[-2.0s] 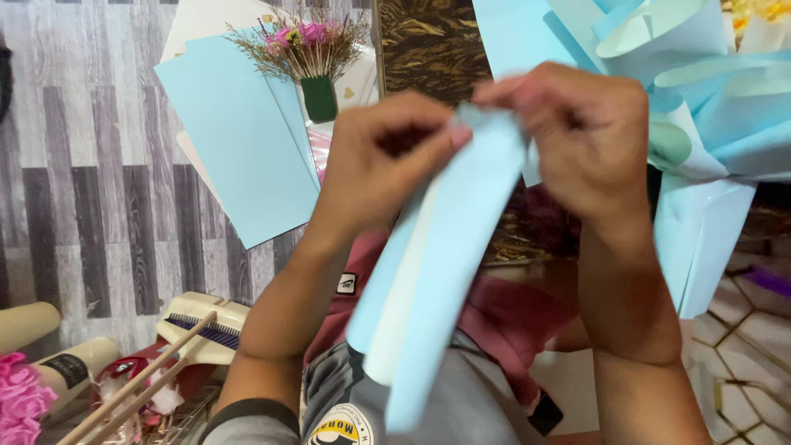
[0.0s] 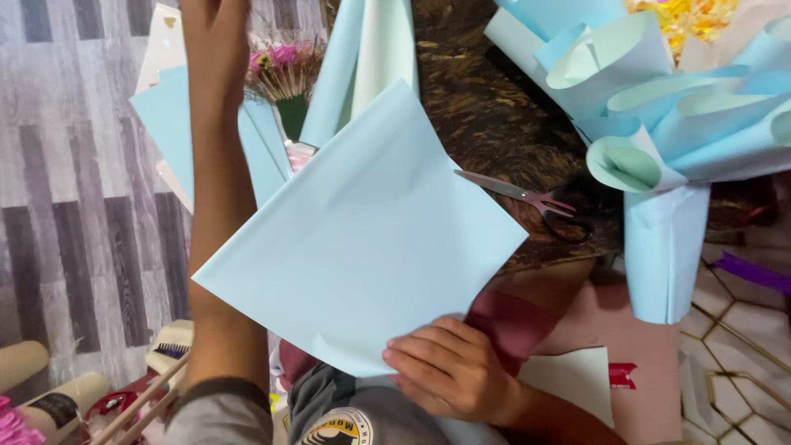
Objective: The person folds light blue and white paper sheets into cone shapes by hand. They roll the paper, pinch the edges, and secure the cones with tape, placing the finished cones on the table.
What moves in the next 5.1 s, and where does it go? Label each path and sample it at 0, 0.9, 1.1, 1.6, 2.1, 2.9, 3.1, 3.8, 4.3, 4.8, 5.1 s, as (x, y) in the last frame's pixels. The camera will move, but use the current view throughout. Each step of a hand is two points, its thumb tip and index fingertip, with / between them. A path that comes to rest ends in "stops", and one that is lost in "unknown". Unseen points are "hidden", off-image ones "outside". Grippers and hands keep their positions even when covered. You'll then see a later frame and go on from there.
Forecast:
light blue and white paper sheet: (365, 235) (506, 253) (494, 261) (488, 256) (451, 281) (441, 291) (442, 289) (431, 240) (434, 234) (479, 242) (487, 238)
right hand: (397, 371)/(392, 351) (582, 308)/(567, 285) (555, 314)/(547, 297) (559, 311)/(556, 304) (541, 279)/(527, 259) (503, 249)/(522, 213) (501, 222)/(529, 175) (383, 266)/(383, 228) (394, 281)/(403, 235) (400, 275)/(431, 236) (402, 275)/(437, 227)

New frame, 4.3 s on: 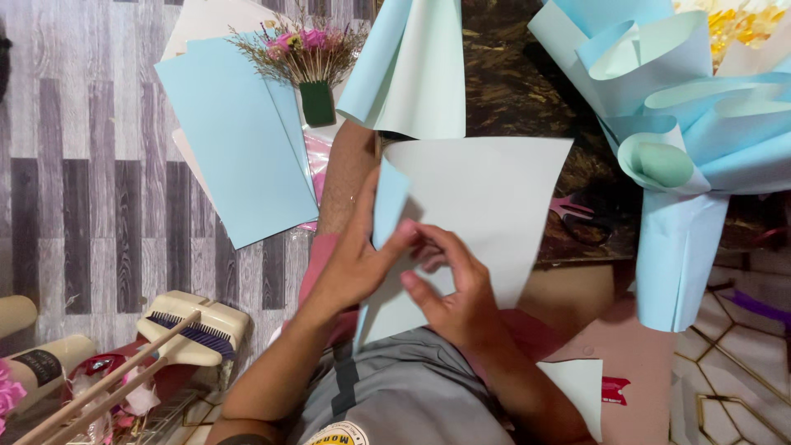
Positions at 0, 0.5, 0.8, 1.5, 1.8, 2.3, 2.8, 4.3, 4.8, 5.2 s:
light blue and white paper sheet: (457, 229) (501, 243) (512, 239) (447, 240) (429, 250) (450, 240) (441, 248) (449, 240) (457, 238) (459, 239)
left hand: (404, 224)/(385, 164) (435, 243)/(435, 198) (434, 263)/(444, 209) (397, 235)/(382, 164) (376, 225)/(384, 187) (402, 222)/(362, 169) (407, 219)/(407, 196) (410, 226)/(416, 192) (415, 225)/(421, 190) (417, 228)/(424, 192)
right hand: (408, 274)/(422, 228) (413, 269)/(449, 233) (415, 269)/(457, 223) (482, 287)/(518, 250) (482, 309)/(503, 279) (505, 313)/(541, 284) (534, 253)/(512, 250) (493, 215)/(509, 195) (513, 220)/(533, 189) (518, 213)/(535, 192)

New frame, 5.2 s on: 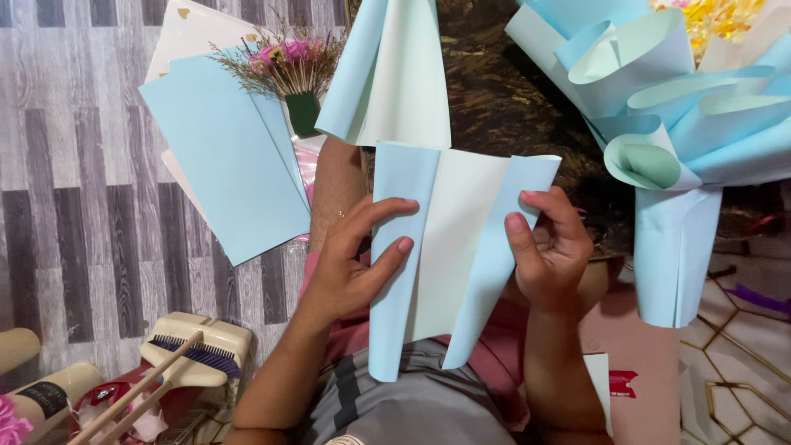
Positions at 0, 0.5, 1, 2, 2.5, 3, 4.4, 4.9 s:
light blue and white paper sheet: (451, 250) (460, 252) (465, 255) (463, 270) (462, 267) (472, 256) (474, 293) (484, 303)
left hand: (409, 243)/(412, 207) (412, 240)/(415, 202) (416, 238)/(424, 203) (441, 231)/(442, 187) (448, 245)/(441, 190) (450, 244)/(449, 197) (460, 268)/(467, 229) (462, 282)/(474, 256)
right hand: (509, 219)/(525, 197) (514, 218)/(531, 194) (519, 224)/(541, 201) (497, 222)/(509, 190) (480, 246)/(496, 219) (483, 246)/(504, 233) (488, 285)/(510, 268) (490, 290)/(510, 272)

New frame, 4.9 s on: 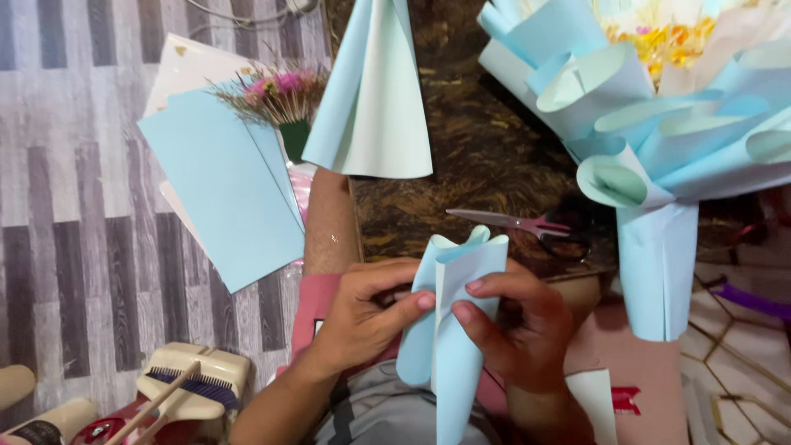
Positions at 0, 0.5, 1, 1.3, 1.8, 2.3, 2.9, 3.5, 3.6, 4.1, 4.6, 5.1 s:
light blue and white paper sheet: (455, 321) (454, 318) (451, 313) (439, 308) (438, 314) (400, 279) (358, 244) (309, 292) (299, 286) (260, 280) (266, 286) (279, 289)
left hand: (433, 301)/(445, 275) (430, 297)/(449, 273) (440, 292)/(444, 267) (426, 277)/(431, 262) (436, 269)/(430, 228) (410, 157)/(407, 147) (361, 121)/(369, 119) (323, 197)/(333, 195) (312, 187)/(323, 187) (287, 190)/(301, 190) (299, 200)/(310, 199) (308, 202)/(317, 199)
right hand: (460, 308)/(478, 290) (461, 301)/(481, 283) (453, 297)/(476, 284) (481, 284)/(517, 238) (477, 241)/(475, 232) (459, 162)/(447, 153) (398, 113)/(388, 109) (390, 134)/(375, 142) (412, 58)/(399, 55) outside outside outside

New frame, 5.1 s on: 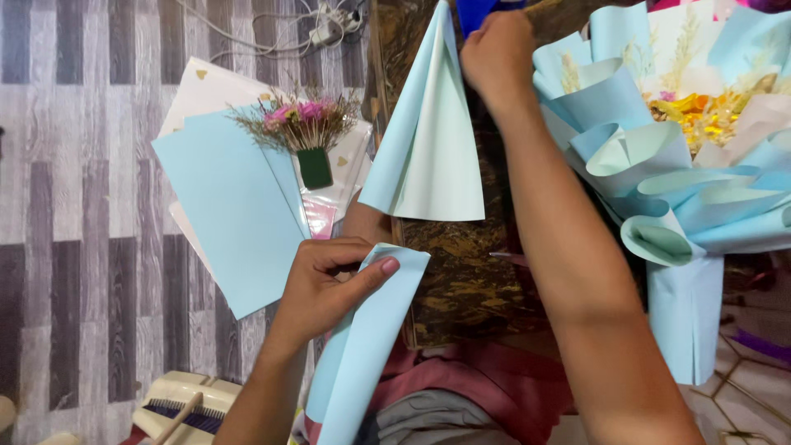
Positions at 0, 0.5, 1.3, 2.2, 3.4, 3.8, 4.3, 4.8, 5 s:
light blue and white paper sheet: (362, 346) (424, 337) (462, 357) (471, 353) (482, 353) (460, 352) (452, 354) (443, 361) (413, 343)
left hand: (393, 261)/(396, 256) (442, 245)/(439, 238) (481, 287)/(485, 267) (470, 273)/(470, 254) (496, 281)/(493, 268) (489, 279)/(486, 266) (490, 291)/(490, 272) (482, 281)/(485, 266) (439, 259)/(441, 250)
right hand: (482, 28)/(489, 36) (490, 256)/(493, 262) (508, 263)/(527, 269) (525, 293)/(574, 254) (523, 275)/(520, 267) (512, 277)/(505, 268) (511, 269)/(505, 264) (504, 272)/(502, 267) (510, 249)/(514, 254)

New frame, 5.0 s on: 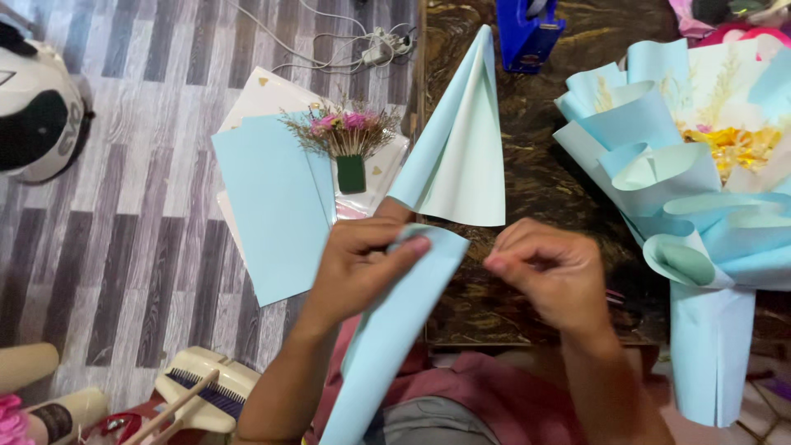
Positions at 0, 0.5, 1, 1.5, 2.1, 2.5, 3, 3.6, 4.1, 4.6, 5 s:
light blue and white paper sheet: (389, 328) (380, 334) (374, 330) (376, 336) (375, 348) (377, 338) (395, 377) (402, 376) (411, 372) (406, 367) (390, 368)
left hand: (424, 250)/(428, 244) (419, 270)/(427, 259) (411, 269)/(419, 258) (415, 272)/(422, 263) (419, 281)/(425, 270) (411, 255)/(416, 251) (447, 291)/(450, 269) (459, 311)/(459, 291) (466, 313)/(464, 300) (462, 305)/(461, 294) (459, 311)/(463, 293)
right hand: (495, 250)/(499, 257) outside/(549, 13) (550, 3)/(549, 14) (566, 26)/(576, 38) (547, 61)/(559, 58) (475, 152)/(482, 145) (444, 286)/(444, 270) (442, 288)/(446, 261) (467, 281)/(477, 244) (470, 287)/(470, 270) (468, 310)/(455, 295)

